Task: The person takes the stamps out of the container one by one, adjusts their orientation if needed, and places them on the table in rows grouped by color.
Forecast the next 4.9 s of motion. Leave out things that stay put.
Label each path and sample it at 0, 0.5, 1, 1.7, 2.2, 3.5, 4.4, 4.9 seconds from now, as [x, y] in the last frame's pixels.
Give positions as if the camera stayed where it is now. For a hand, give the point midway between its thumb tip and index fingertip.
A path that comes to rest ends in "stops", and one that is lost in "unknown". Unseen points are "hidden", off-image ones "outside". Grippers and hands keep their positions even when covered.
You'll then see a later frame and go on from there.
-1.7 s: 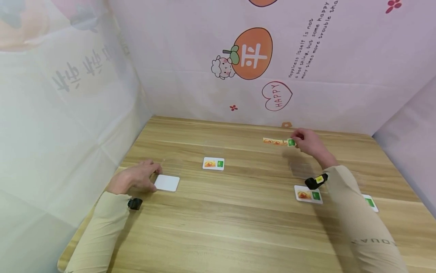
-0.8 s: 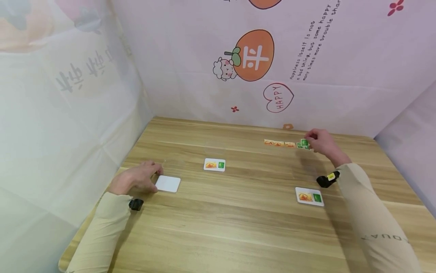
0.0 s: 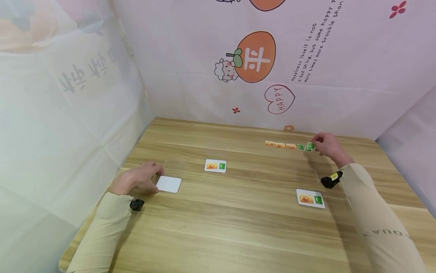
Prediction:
left hand: [165, 184] [164, 184] [165, 185] [164, 184] [165, 185] [168, 170] [182, 161] [191, 159]
right hand: [316, 142] [319, 144] [324, 149] [323, 149] [322, 148] [321, 146] [314, 139] [309, 137]

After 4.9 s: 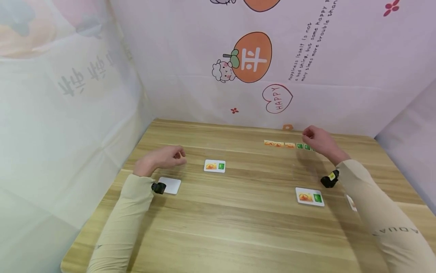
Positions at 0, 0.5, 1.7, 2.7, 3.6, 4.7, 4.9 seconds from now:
left hand: [189, 160] [194, 158] [202, 159] [210, 158] [214, 164] stops
right hand: [307, 136] [297, 136] [269, 139] [247, 149] [229, 155] [219, 162] [218, 163]

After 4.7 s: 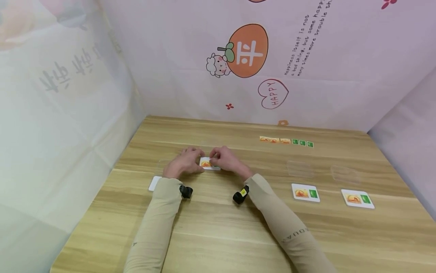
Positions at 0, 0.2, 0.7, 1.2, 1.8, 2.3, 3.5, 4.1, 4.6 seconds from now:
orange stamp: [206, 164] [206, 164] [206, 164] [207, 164] [207, 163] [207, 163] [210, 156] [214, 155] [216, 154]
right hand: [214, 160] [214, 161] [214, 162] [215, 162] [216, 162] [216, 161] [219, 155] [222, 152] [225, 151]

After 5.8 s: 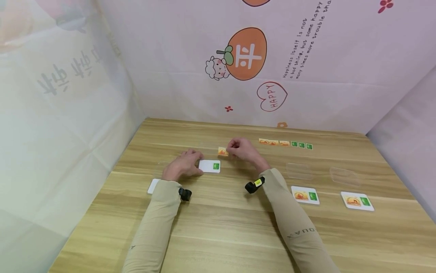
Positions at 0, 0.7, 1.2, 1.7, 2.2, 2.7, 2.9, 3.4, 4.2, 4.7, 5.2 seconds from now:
orange stamp: [223, 152] [229, 148] [234, 146] [238, 144] [238, 144] [242, 143] [245, 142] [248, 142] [252, 141] stops
right hand: [232, 150] [238, 146] [243, 143] [246, 142] [247, 142] [250, 140] [253, 139] [256, 139] [260, 138] stops

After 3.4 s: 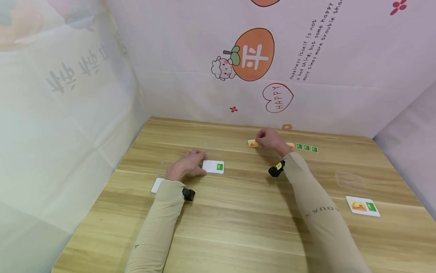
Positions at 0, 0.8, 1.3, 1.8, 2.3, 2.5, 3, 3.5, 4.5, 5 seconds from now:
right hand: [261, 140] [265, 140] [265, 140] [266, 140] [267, 140] [267, 140] [266, 139] [266, 142] [255, 145] [249, 146]

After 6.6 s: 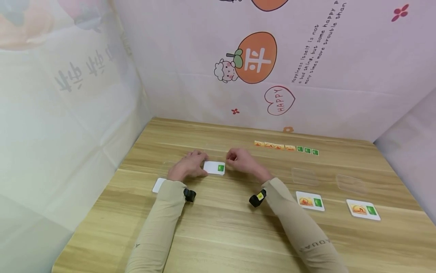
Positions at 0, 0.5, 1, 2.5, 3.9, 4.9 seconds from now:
green stamp: [221, 168] [221, 168] [221, 168] [222, 169] [237, 162] [251, 159]
right hand: [231, 161] [227, 165] [226, 167] [228, 167] [243, 160] [257, 156]

